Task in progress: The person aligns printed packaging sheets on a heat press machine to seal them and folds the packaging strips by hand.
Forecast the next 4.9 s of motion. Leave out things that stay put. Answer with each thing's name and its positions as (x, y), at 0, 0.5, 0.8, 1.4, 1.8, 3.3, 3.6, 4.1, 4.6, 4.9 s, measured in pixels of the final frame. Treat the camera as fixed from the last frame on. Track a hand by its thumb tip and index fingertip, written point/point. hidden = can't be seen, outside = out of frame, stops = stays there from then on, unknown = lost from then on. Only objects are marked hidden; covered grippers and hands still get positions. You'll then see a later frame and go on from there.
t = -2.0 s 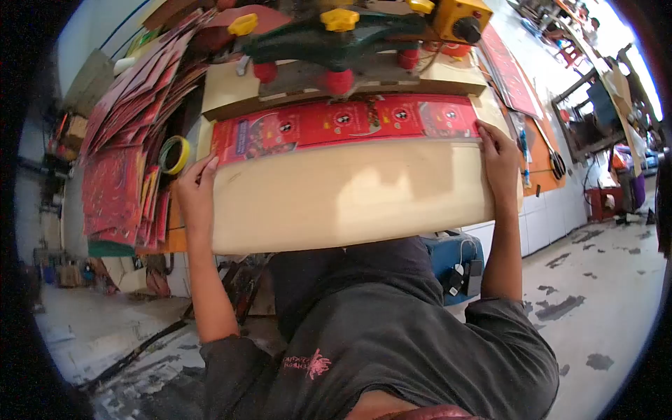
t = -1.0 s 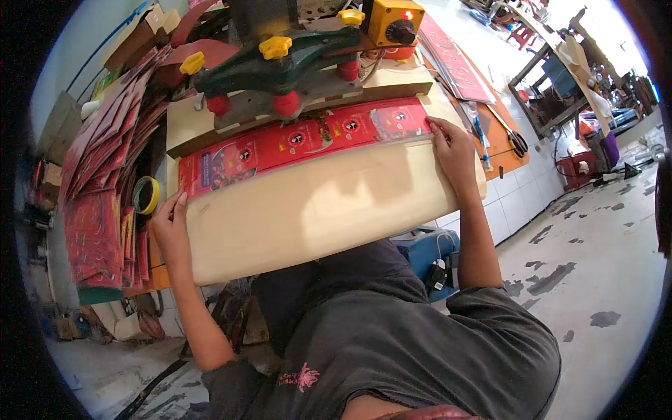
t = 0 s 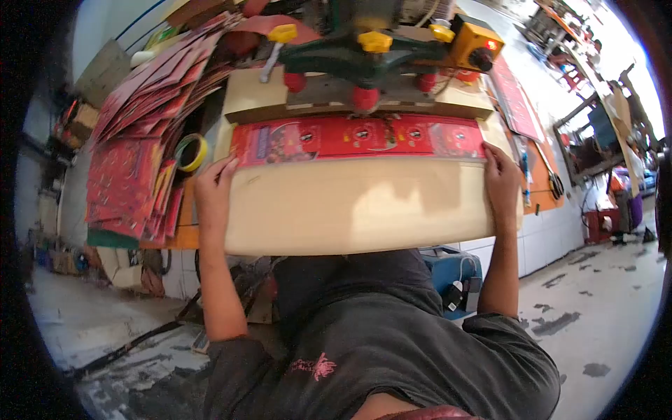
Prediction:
long red printed packaging strip: (362, 135) (362, 136) (363, 135) (363, 132) (363, 134) (362, 260) (357, 265) (349, 268) (348, 270) (368, 247)
left hand: (232, 163)/(229, 158) (233, 163)/(231, 158) (232, 162)/(230, 156) (244, 142)/(236, 136) (244, 141)/(236, 135) (233, 225)/(224, 207) (390, 207)/(395, 182) (386, 190)/(392, 177) (355, 176)/(357, 165) (231, 190)/(224, 178)
right hand: (490, 154)/(487, 145) (489, 152)/(487, 144) (490, 152)/(488, 145) (478, 133)/(478, 131) (478, 132)/(479, 129) (477, 203)/(456, 199) (431, 217)/(417, 220) (416, 220)/(408, 223) (408, 222)/(403, 229) (480, 199)/(469, 205)

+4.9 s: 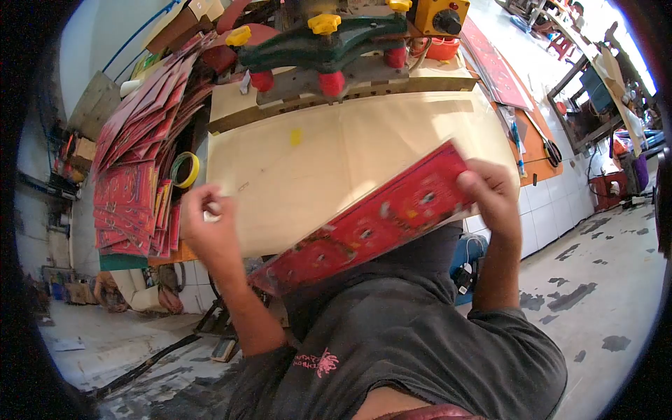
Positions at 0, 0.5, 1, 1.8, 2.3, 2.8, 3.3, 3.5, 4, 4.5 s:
long red printed packaging strip: (352, 236) (481, 192) (503, 173) (391, 216) (178, 179) (250, 183) (330, 186) (346, 194) (360, 200) (362, 197)
left hand: (219, 198)/(211, 188) (122, 269)/(121, 270) (136, 268)/(138, 265) (373, 217)/(364, 190) (166, 213)/(160, 188) (192, 209)/(186, 192) (164, 228)/(164, 214) (178, 223)/(177, 204) (180, 196)/(191, 187) (189, 187)/(196, 192)
right hand: (460, 174)/(451, 182) (585, 148)/(576, 137) (591, 159)/(583, 149) (504, 102)/(486, 106) (448, 226)/(411, 190) (422, 178)/(408, 180) (501, 148)/(486, 134) (516, 150)/(501, 137) (526, 156)/(511, 145) (519, 145)/(504, 142)

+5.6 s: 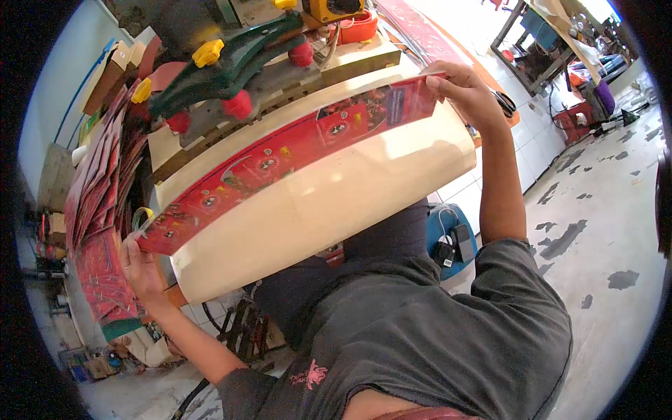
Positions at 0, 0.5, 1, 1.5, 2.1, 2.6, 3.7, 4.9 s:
long red printed packaging strip: (268, 163) (281, 167) (275, 142) (275, 141) (270, 145) (265, 143) (272, 141) (271, 144)
left hand: (132, 242)/(137, 233) (161, 231)/(165, 225) (169, 197)/(169, 192) stops
right hand: (429, 83)/(420, 85) (416, 114)/(415, 114) (401, 92)/(390, 81) (399, 91)/(391, 81) (399, 89)/(389, 77) (394, 85)/(387, 79) (401, 90)/(391, 80) (397, 89)/(389, 78)

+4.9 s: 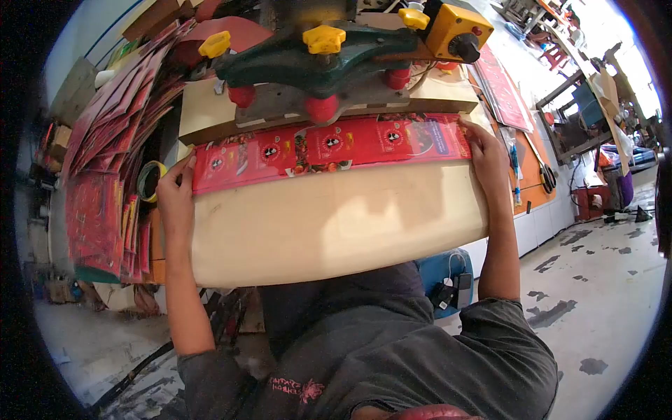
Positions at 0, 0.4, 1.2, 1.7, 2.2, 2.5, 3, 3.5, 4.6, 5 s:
left hand: (192, 159)/(191, 155) (190, 177)/(190, 170) (193, 195)/(191, 190) (196, 194)/(192, 208) (206, 199)/(195, 216) (207, 199)/(195, 215) (206, 200)/(195, 214) (207, 200)/(194, 215) (202, 190)/(194, 173) (201, 186)/(194, 172)
right hand: (468, 135)/(464, 121) (472, 138)/(466, 130) (472, 151)/(469, 141) (474, 152)/(469, 141) (473, 152)/(469, 142) (474, 152)/(469, 142) (473, 152)/(470, 142) (474, 152)/(469, 142) (465, 136)/(463, 127) (465, 133)/(463, 127)

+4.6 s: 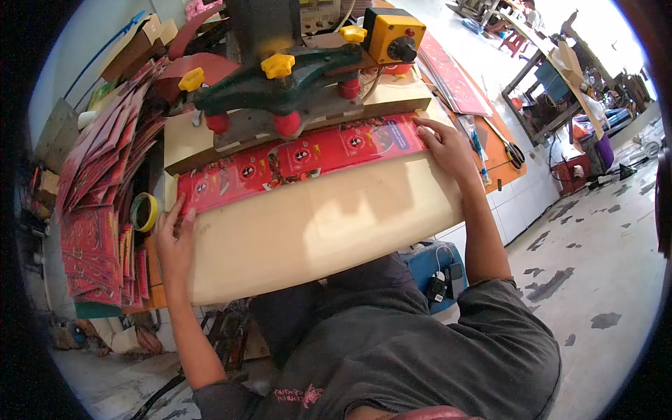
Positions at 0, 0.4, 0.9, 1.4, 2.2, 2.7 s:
long red printed packaging strip: (301, 156) (300, 156) (301, 157) (315, 179) (308, 270) (293, 286)
left hand: (191, 212)/(182, 198) (189, 209)/(181, 198) (188, 208)/(177, 198) (181, 229)/(178, 225) (289, 234)/(278, 208) (297, 183)/(293, 177)
right hand: (421, 129)/(419, 123) (422, 127)/(420, 122) (425, 123)/(425, 106) (447, 136)/(452, 119) (398, 195)/(386, 180) (378, 220)/(364, 204)

